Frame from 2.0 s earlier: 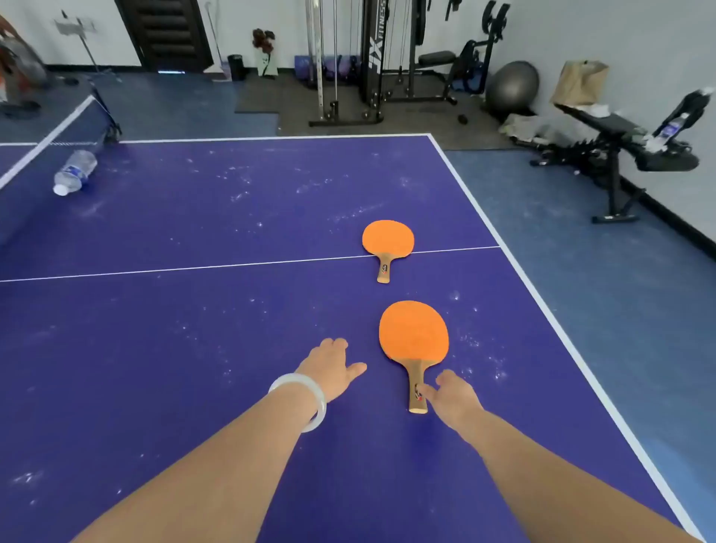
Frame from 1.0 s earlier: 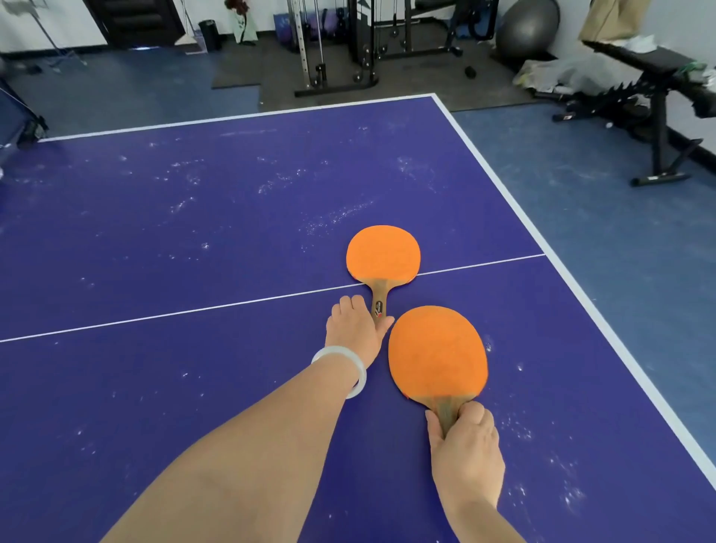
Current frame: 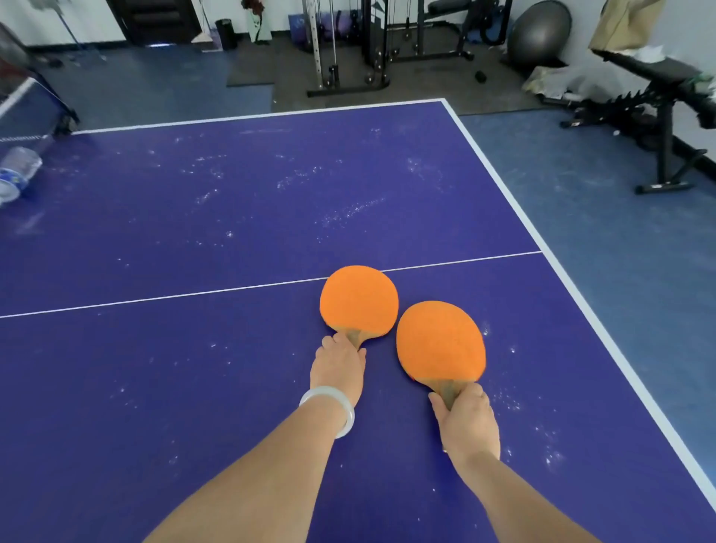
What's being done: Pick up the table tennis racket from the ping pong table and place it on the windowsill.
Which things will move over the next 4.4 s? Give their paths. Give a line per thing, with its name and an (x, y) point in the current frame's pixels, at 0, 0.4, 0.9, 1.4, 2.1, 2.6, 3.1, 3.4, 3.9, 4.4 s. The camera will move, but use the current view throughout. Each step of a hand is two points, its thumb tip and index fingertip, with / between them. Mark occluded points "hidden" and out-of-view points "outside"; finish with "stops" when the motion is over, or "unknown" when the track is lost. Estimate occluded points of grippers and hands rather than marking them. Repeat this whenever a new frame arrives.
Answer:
orange table tennis racket: (441, 348) (438, 441) (393, 496) outside hidden hidden hidden hidden hidden hidden
orange table tennis racket: (359, 306) (332, 382) (231, 512) hidden hidden hidden hidden hidden hidden hidden
left hand: (361, 346)/(341, 344) (332, 441)/(312, 447) outside unknown
right hand: (434, 393)/(459, 400) (432, 490)/(452, 505) outside outside unknown

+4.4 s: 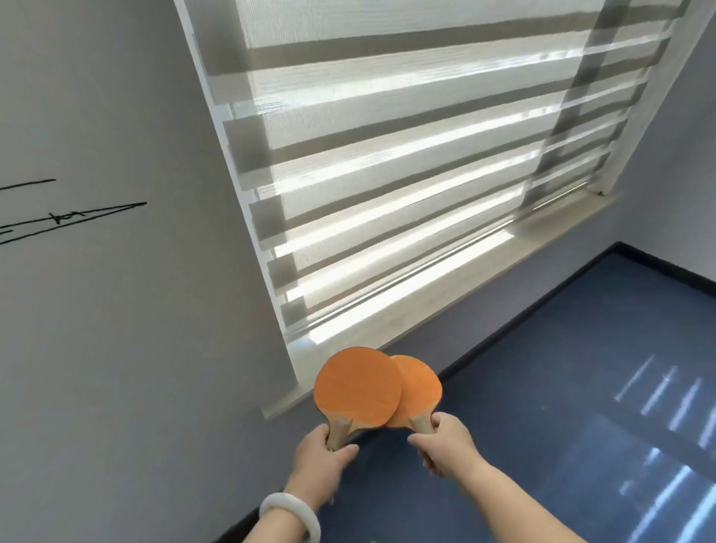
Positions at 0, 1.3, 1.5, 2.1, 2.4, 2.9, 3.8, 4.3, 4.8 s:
orange table tennis racket: (416, 394) (361, 323) (362, 327) (365, 325) (365, 326) (366, 323) (411, 321) hidden hidden
orange table tennis racket: (357, 391) (335, 315) (337, 317) (339, 319) (340, 320) (341, 317) (389, 319) hidden hidden
left hand: (352, 447)/(338, 452) (348, 368)/(337, 360) (351, 375)/(342, 363) (353, 380)/(343, 363) (354, 380)/(343, 364) (349, 371)/(338, 359) (590, 334)/(573, 316) outside unknown
right hand: (415, 442)/(422, 440) (362, 363)/(360, 362) (369, 366)/(363, 358) (371, 368)/(368, 354) (372, 370)/(368, 355) (373, 365)/(370, 347) (643, 342)/(642, 340) outside unknown

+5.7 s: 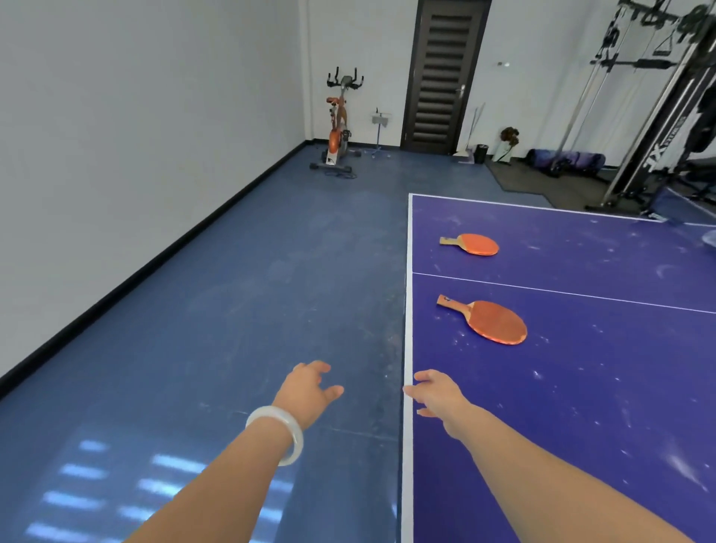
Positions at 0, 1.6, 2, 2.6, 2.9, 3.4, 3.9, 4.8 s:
red-orange table tennis racket: (477, 244) (477, 244) (477, 244) (477, 244) (477, 244) (475, 243) (473, 245) (469, 342)
brownish-red table tennis racket: (493, 321) (493, 321) (493, 321) (491, 304) (483, 293) (480, 283) (477, 282) (419, 399)
left hand: (339, 385)/(329, 365) (410, 244)/(419, 244) (431, 245)/(442, 243) (446, 249)/(455, 247) (452, 245)/(460, 243) (452, 249)/(452, 240) (452, 246)/(449, 244) (433, 323)/(431, 316)

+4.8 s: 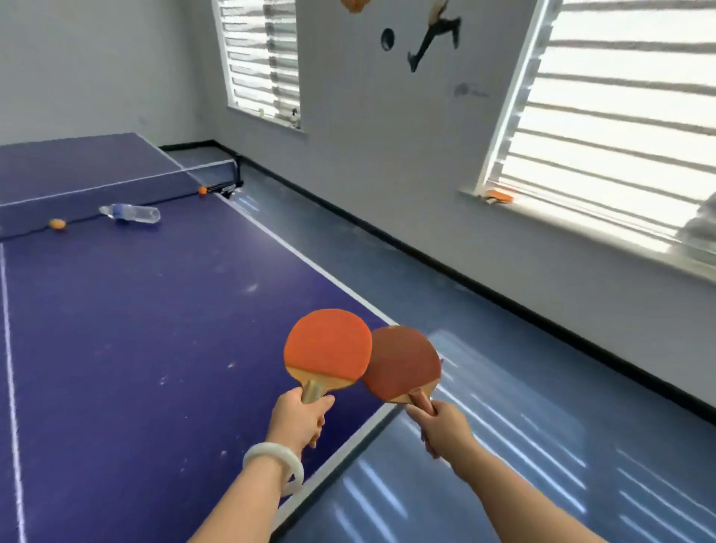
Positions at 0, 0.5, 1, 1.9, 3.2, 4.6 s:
red-orange table tennis racket: (328, 352) (527, 290) (564, 225) (500, 167) (502, 173) (503, 175)
brownish-red table tennis racket: (402, 366) (570, 330) (594, 255) (516, 189) (511, 190) (508, 194)
left hand: (328, 402)/(319, 411) (521, 326)/(513, 327) (557, 252)/(550, 250) (495, 183)/(490, 185) (493, 187)/(488, 188) (487, 192)/(486, 192)
right hand: (409, 409)/(417, 423) (574, 375)/(581, 375) (592, 283)/(598, 283) (510, 200)/(513, 202) (498, 196)/(500, 198) (495, 199)/(499, 201)

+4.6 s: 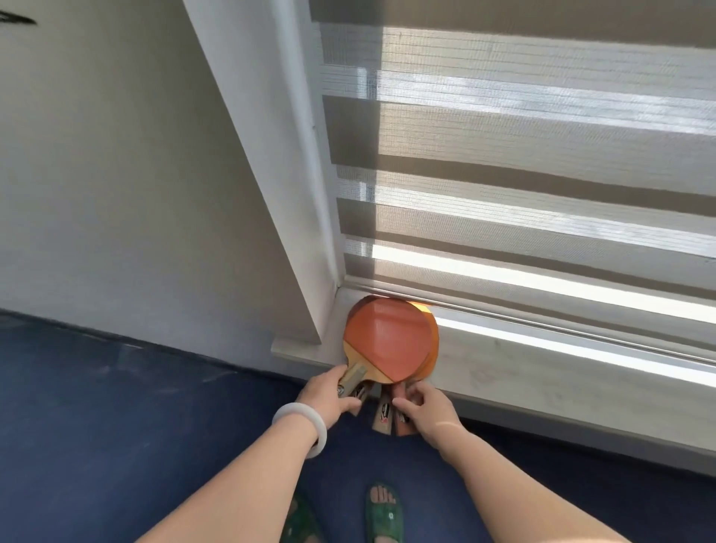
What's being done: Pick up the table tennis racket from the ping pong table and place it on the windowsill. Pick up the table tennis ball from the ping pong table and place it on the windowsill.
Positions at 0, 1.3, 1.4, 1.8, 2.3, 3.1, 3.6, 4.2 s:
left hand: (359, 398)/(351, 368) (15, 534)/outside outside outside unknown
right hand: (392, 398)/(404, 398) (103, 448)/(106, 440) (14, 494)/(20, 485) outside outside unknown

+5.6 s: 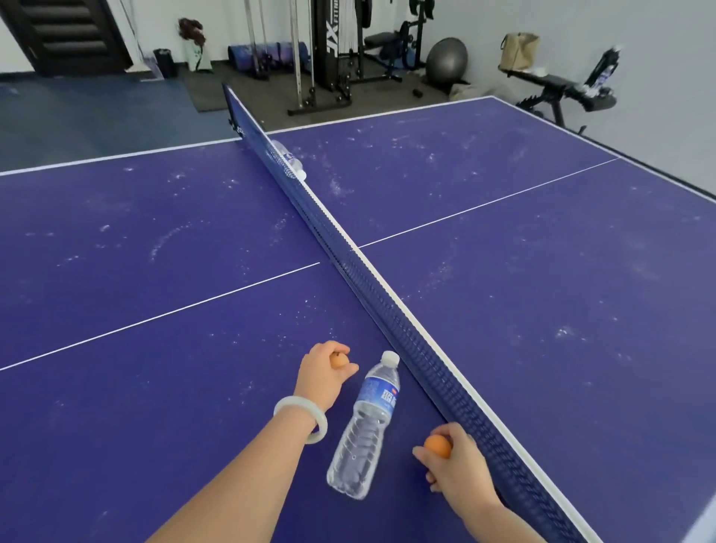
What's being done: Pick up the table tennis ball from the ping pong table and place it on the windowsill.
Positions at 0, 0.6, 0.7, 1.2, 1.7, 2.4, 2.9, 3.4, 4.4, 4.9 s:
orange table tennis ball: (437, 447) outside outside hidden hidden hidden hidden hidden hidden hidden
pale orange table tennis ball: (339, 360) outside outside hidden hidden hidden hidden hidden hidden hidden
left hand: (353, 365)/(350, 352) outside outside unknown
right hand: (416, 452)/(430, 442) outside outside unknown

